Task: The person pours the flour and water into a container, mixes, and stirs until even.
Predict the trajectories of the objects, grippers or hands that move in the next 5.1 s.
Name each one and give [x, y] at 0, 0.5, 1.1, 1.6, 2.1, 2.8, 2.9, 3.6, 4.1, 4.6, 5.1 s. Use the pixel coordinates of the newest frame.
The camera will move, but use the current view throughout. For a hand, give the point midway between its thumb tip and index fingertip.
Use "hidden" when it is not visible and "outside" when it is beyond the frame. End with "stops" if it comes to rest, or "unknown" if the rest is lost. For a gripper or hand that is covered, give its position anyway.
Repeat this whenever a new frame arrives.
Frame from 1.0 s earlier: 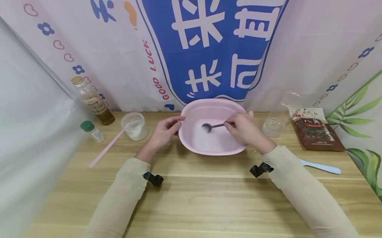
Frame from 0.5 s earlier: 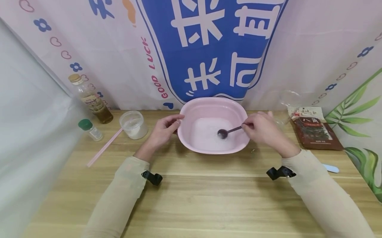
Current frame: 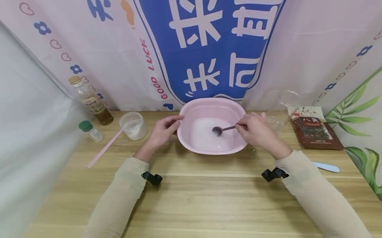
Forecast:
dark brown long-handled spoon: [229, 128] [212, 136] [229, 119] [233, 130] [208, 132] [234, 125] [232, 130] [213, 120] [235, 124] [215, 127] [226, 118]
right hand: [231, 128] [215, 135] [228, 117] [232, 123] [209, 128] [232, 122] [231, 125] [213, 120] [234, 121] [216, 124] [227, 116]

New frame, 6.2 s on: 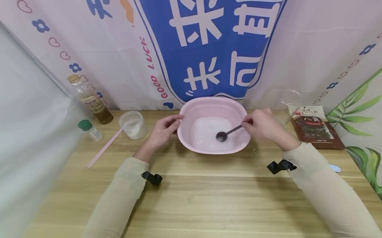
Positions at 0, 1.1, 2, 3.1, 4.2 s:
dark brown long-handled spoon: [234, 130] [217, 128] [221, 136] [235, 128] [236, 120]
right hand: [236, 126] [220, 125] [225, 133] [237, 126] [236, 118]

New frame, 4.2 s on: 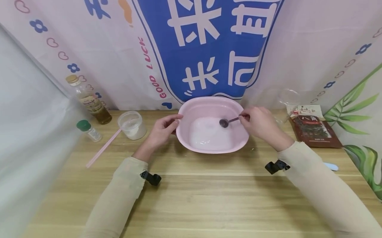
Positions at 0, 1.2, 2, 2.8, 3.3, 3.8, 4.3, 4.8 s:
dark brown long-handled spoon: [235, 120] [226, 121] [240, 126] [224, 137] [224, 119] [214, 138] [232, 120] [217, 135]
right hand: [234, 118] [223, 122] [237, 126] [226, 133] [222, 121] [215, 134] [232, 120] [219, 132]

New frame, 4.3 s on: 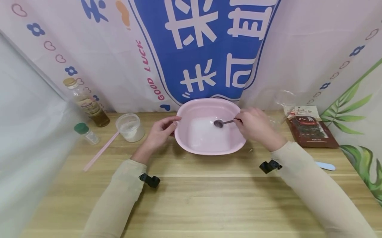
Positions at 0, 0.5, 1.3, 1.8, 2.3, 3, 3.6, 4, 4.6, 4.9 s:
dark brown long-handled spoon: [230, 122] [215, 136] [220, 133] [229, 122] [217, 137] [235, 131] [225, 124] [235, 133] [220, 123] [224, 119]
right hand: [230, 121] [217, 134] [223, 129] [232, 121] [220, 133] [236, 129] [227, 123] [236, 131] [220, 123] [222, 119]

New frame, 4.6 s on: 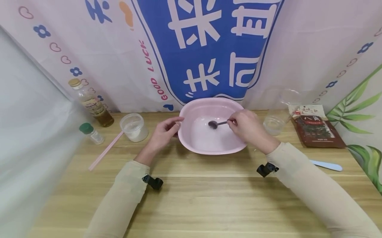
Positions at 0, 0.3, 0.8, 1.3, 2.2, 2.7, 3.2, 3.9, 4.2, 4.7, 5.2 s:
dark brown long-handled spoon: [224, 123] [227, 119] [214, 131] [237, 128] [221, 128] [239, 129] [215, 133] [232, 137] [213, 136] [235, 122] [217, 138]
right hand: [224, 122] [226, 118] [216, 131] [236, 126] [222, 126] [239, 126] [218, 130] [233, 132] [216, 133] [236, 121] [220, 134]

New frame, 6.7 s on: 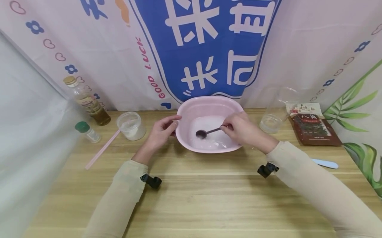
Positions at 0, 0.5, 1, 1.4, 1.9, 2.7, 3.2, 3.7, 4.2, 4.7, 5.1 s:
dark brown long-handled spoon: [214, 130] [232, 121] [214, 129] [232, 122] [215, 129] [218, 132] [228, 122] [237, 125] [244, 124] [257, 125] [272, 139]
right hand: [216, 129] [233, 120] [218, 127] [232, 122] [218, 128] [222, 130] [229, 121] [241, 127] [252, 129] [268, 134] [282, 149]

